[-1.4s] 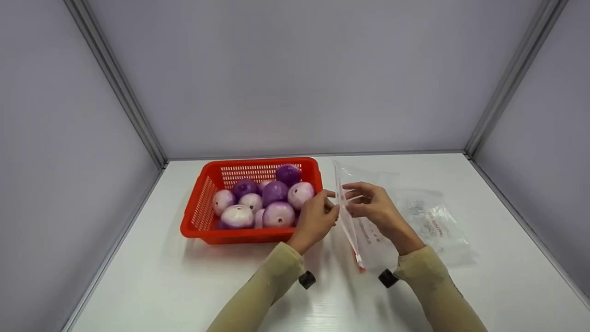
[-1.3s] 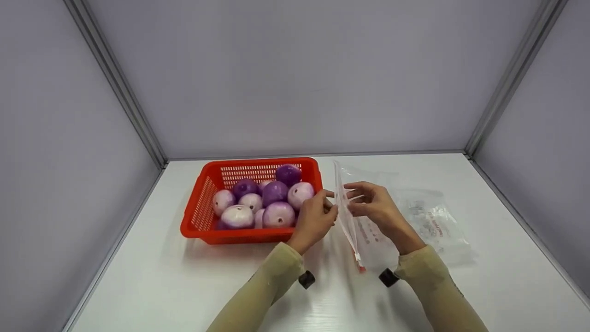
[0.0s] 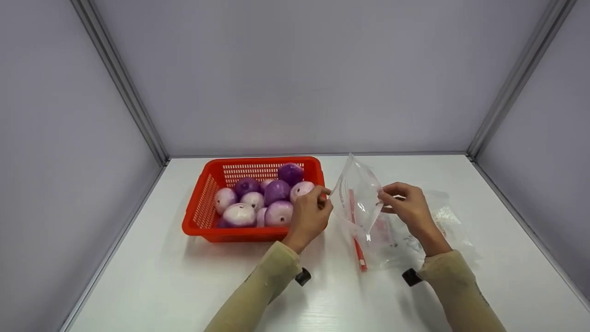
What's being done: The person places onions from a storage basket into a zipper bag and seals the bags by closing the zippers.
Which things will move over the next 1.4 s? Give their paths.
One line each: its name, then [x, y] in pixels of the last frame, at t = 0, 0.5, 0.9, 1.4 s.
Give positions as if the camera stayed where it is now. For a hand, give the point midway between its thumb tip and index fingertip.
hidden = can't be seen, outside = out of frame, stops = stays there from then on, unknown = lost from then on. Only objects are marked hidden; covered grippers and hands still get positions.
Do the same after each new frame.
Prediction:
right hand: [378, 191] [396, 194] [386, 191] [381, 191]

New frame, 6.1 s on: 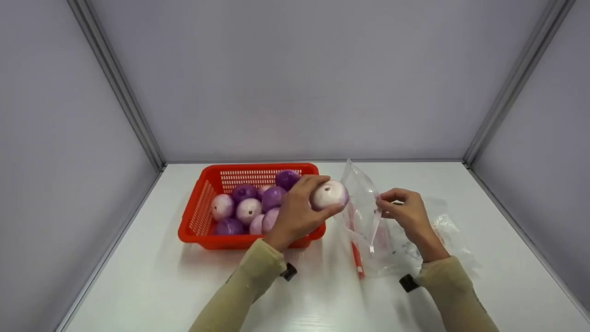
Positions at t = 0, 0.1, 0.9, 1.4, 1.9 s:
whitish peeled onion: [330, 196] [334, 196] [346, 204] [353, 210] [353, 210]
left hand: [337, 192] [342, 192] [355, 200] [345, 204] [289, 203]

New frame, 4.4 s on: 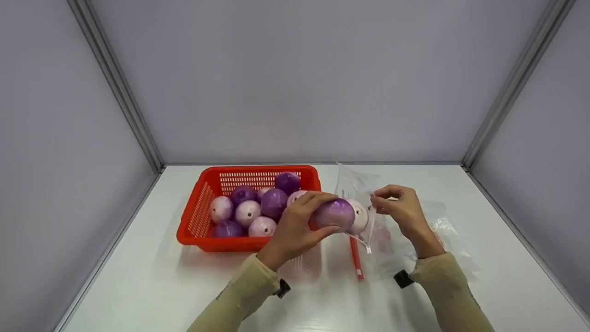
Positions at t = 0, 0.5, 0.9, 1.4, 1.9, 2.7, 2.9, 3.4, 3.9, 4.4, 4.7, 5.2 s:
clear bag with white zipper: [360, 210] [363, 208] [370, 207] [384, 206] [388, 205] [395, 207] [396, 207] [363, 210] [357, 209] [361, 210] [365, 214] [373, 216]
whitish peeled onion: [355, 216] [356, 221] [355, 224] [352, 227] [351, 229] [361, 227] [364, 226] [350, 224] [350, 219] [352, 222] stops
light purple peeled onion: [336, 215] [341, 213] [341, 211] [342, 211] [345, 209] [347, 209] [348, 209] [343, 202] [330, 206] [335, 203] [345, 197] [347, 200]
left hand: [339, 211] [345, 209] [345, 207] [346, 206] [346, 205] [350, 207] [351, 206] [344, 199] [331, 203] [336, 200] [347, 199] [351, 203]

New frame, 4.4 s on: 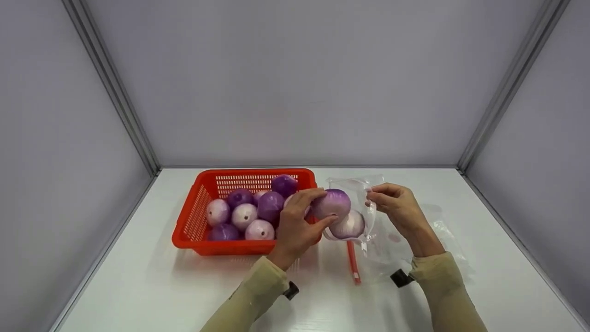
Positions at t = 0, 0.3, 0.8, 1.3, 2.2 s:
clear bag with white zipper: [358, 213] [362, 217] [369, 219] [364, 219] [350, 216]
light purple peeled onion: [332, 206] [342, 200] [344, 203] [344, 200] [342, 205]
left hand: [333, 203] [344, 201] [348, 205] [346, 209] [289, 197]

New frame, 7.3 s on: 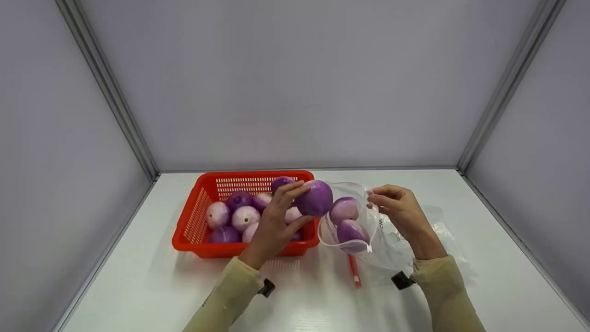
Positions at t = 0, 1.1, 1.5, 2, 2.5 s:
dark purple peeled onion: [314, 198] [334, 214] [334, 216] [341, 231] [341, 232]
left hand: [313, 201] [332, 215] [333, 217] [332, 219] [312, 209]

